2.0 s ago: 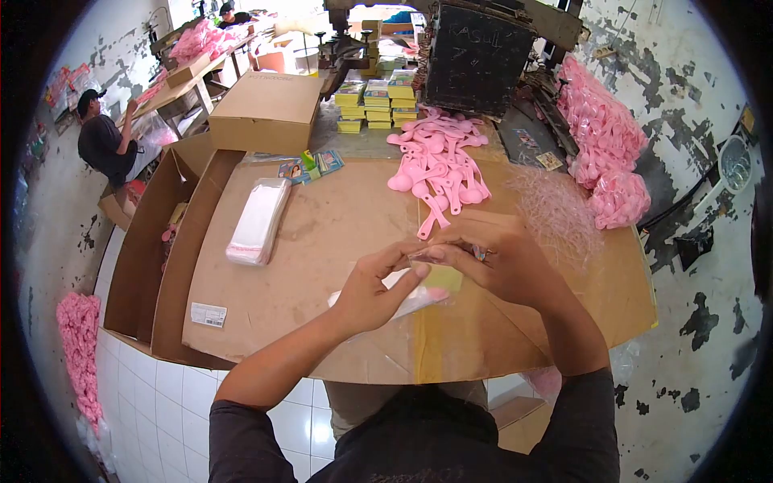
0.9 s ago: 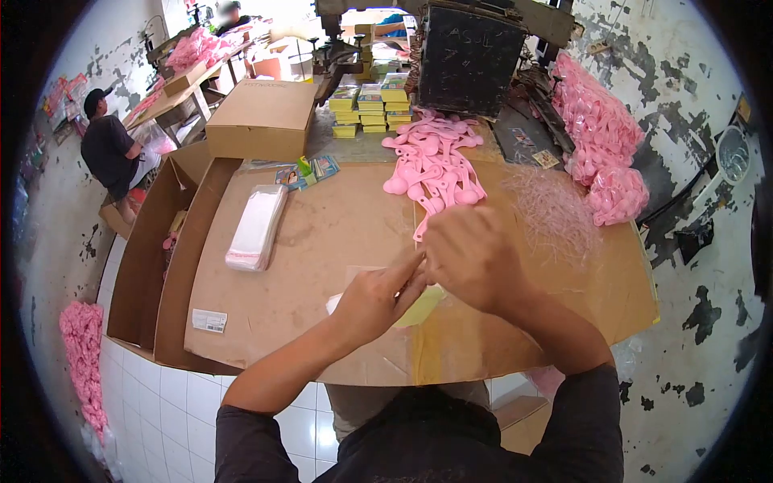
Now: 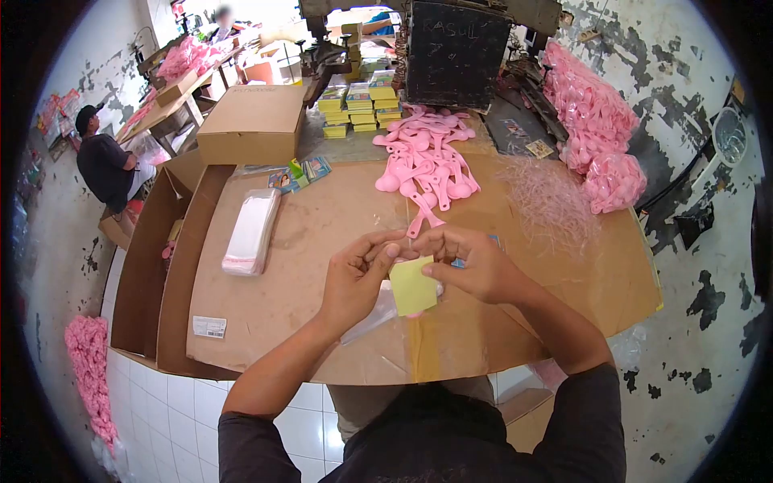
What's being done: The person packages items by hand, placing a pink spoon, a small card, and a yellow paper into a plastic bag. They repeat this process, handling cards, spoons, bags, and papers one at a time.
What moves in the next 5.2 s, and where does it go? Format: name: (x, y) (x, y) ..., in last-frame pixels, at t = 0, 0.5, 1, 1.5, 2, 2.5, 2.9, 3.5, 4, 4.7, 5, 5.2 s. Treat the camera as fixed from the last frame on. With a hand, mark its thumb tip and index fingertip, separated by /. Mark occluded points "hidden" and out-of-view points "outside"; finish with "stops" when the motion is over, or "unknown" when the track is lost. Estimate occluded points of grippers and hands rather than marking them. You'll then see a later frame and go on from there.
clear packet with yellow card and pink spoon: (413, 286) (420, 275) (425, 281) (426, 281) (414, 261) (151, 218) hidden hidden hidden hidden hidden hidden
clear plastic bag: hidden hidden hidden hidden hidden (383, 299) (392, 297) (383, 266) (392, 289) (393, 288) (396, 280) (396, 287)
blue picture card with yellow back: hidden hidden hidden hidden hidden (475, 252) (478, 245) (430, 283) (445, 253) (428, 264) (412, 257) (395, 281)
left hand: (395, 249)/(402, 233) (400, 251)/(407, 242) (397, 258)/(406, 248) (403, 261)/(411, 246) (405, 260)/(404, 236) (280, 200)/(285, 186) (393, 271)/(390, 257) (377, 242)/(376, 229) (405, 267)/(401, 239) stops
right hand: (427, 272)/(414, 249) (438, 246)/(428, 240) (450, 247)/(439, 246) (444, 253)/(435, 245) (439, 265)/(427, 254) (490, 245)/(487, 229) (489, 237)/(487, 229) (446, 279)/(439, 269) (458, 251)/(451, 234) (446, 253)/(436, 239) (436, 248)/(428, 233) (427, 271)/(418, 260)

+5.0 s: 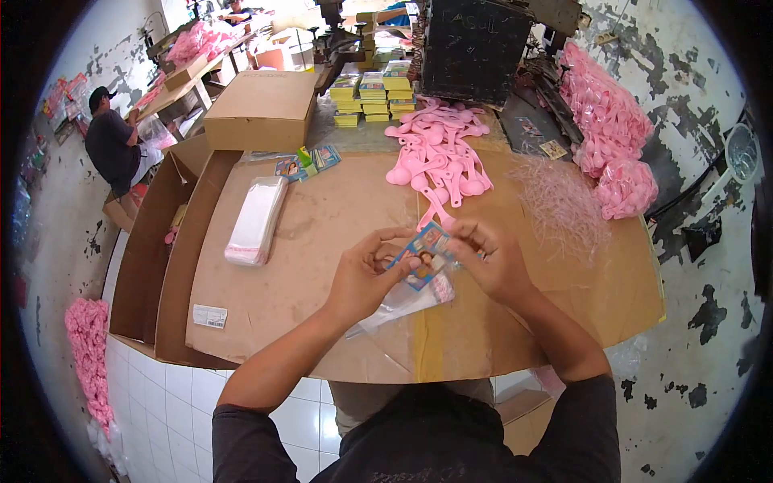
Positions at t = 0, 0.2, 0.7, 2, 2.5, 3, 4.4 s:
blue picture card with yellow back: (423, 255) (403, 279) (405, 271) (410, 277) (406, 287) (410, 289) (418, 279)
pink plastic spoon: (440, 210) (440, 210) hidden (405, 266) (396, 292) hidden hidden
left hand: (416, 264)/(414, 235) (413, 263)/(410, 238) (411, 257)/(412, 242) (404, 250)/(414, 237) (403, 254)/(407, 223) (407, 258)/(411, 229) (401, 247)/(403, 222)
right hand: (449, 248)/(441, 231) (438, 271)/(429, 259) (431, 194)/(430, 177) (437, 239)/(421, 218) (431, 250)/(423, 236) (432, 227)/(427, 214) (428, 268)/(416, 239)

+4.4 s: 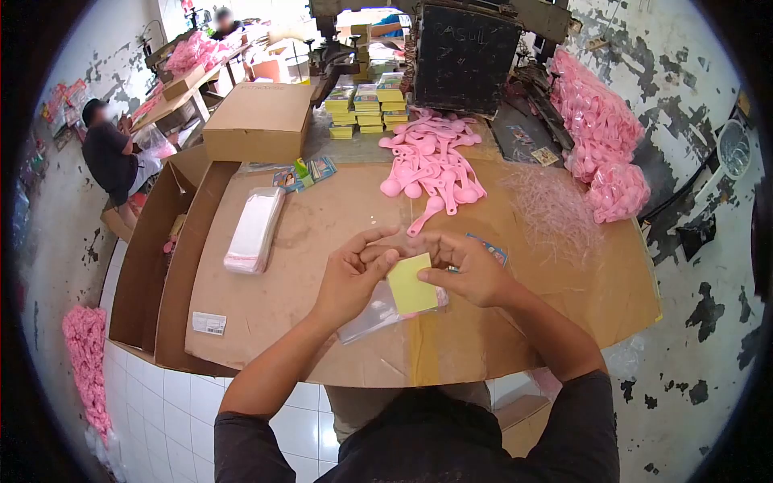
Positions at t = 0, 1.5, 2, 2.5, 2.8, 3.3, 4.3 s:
clear plastic bag: (412, 283) (424, 286) (418, 270) (155, 203) hidden hidden hidden
blue picture card with yellow back: (412, 284) (423, 285) (419, 269) (155, 205) hidden hidden hidden
pink plastic spoon: hidden (416, 314) (418, 298) hidden hidden hidden hidden
blue picture card with yellow back: (490, 250) (490, 250) (490, 250) (490, 250) (478, 256) (459, 264) (433, 259)
left hand: (394, 253)/(396, 230) (394, 261)/(402, 253) (400, 250)/(403, 233) (223, 193)/(232, 176) (397, 278)/(394, 257) (391, 271)/(391, 264) (411, 279)/(414, 264)
right hand: (421, 274)/(408, 246) (445, 258)/(435, 256) (438, 272)/(425, 252) (486, 246)/(481, 231) (485, 258)/(482, 241) (461, 266)/(456, 252) (461, 255)/(452, 233)

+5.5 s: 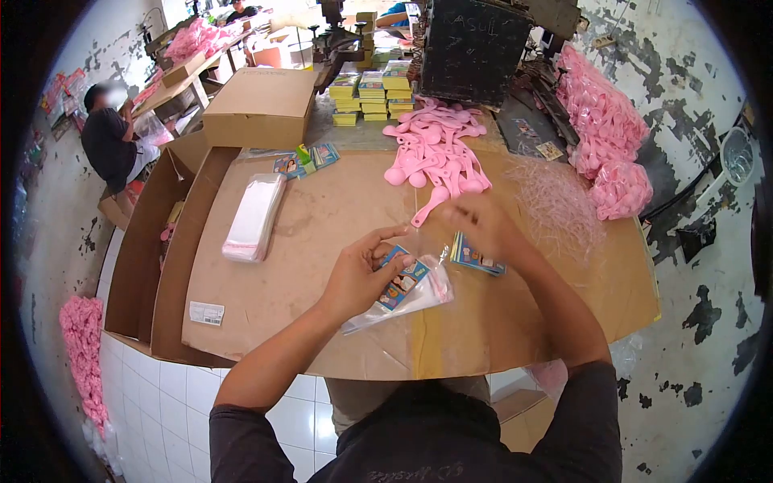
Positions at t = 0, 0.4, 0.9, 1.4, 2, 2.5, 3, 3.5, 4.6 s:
clear plastic bag: (399, 280) (400, 276) (403, 294) (395, 303) (416, 279) (408, 298) (398, 280) (409, 285) (425, 274)
blue picture card with yellow back: (400, 277) (401, 274) (405, 291) (405, 302) (422, 277) (409, 298) (400, 279) (407, 286) (422, 275)
pink plastic spoon: (453, 186) (455, 188) (436, 232) (396, 305) (411, 294) hidden hidden hidden hidden
left hand: (410, 261)/(409, 235) (408, 257)/(410, 240) (412, 261)/(419, 247) (411, 265)/(420, 243) (418, 262)/(423, 237) (406, 260)/(410, 239) (399, 243)/(401, 228) (401, 247)/(398, 228) (402, 252)/(402, 243)
right hand: (450, 224)/(443, 218) (465, 189)/(458, 170) (453, 211)/(451, 186) (431, 260)/(419, 258) (436, 249)/(433, 233) (421, 253)/(418, 234) (564, 192)/(562, 178) (454, 265)/(449, 231) (442, 250)/(432, 242)

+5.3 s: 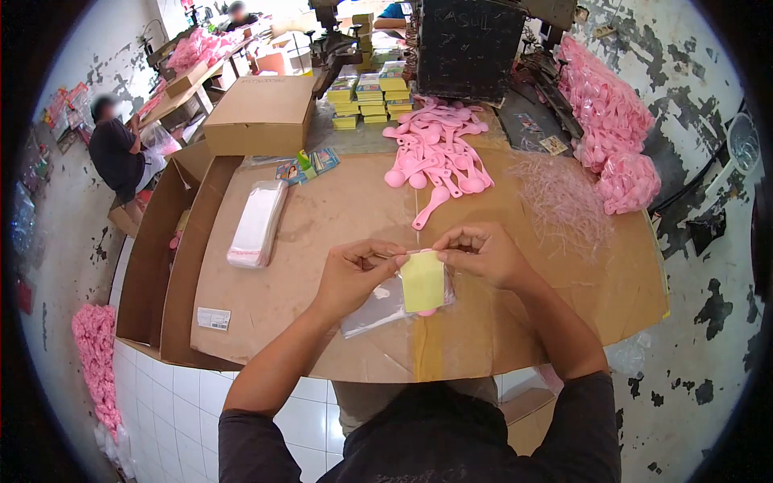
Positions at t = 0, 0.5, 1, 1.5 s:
clear plastic bag: (424, 283) (417, 263) (145, 187) hidden
blue picture card with yellow back: (423, 281) (417, 262) (146, 188) hidden
pink plastic spoon: (426, 310) (429, 293) hidden hidden
left hand: (399, 259)/(403, 251) (394, 247)/(394, 235) (241, 197)/(248, 182) (407, 278)/(402, 265)
right hand: (442, 254)/(434, 249) (436, 266)/(425, 244) (491, 237)/(487, 216) (492, 242)/(491, 233)

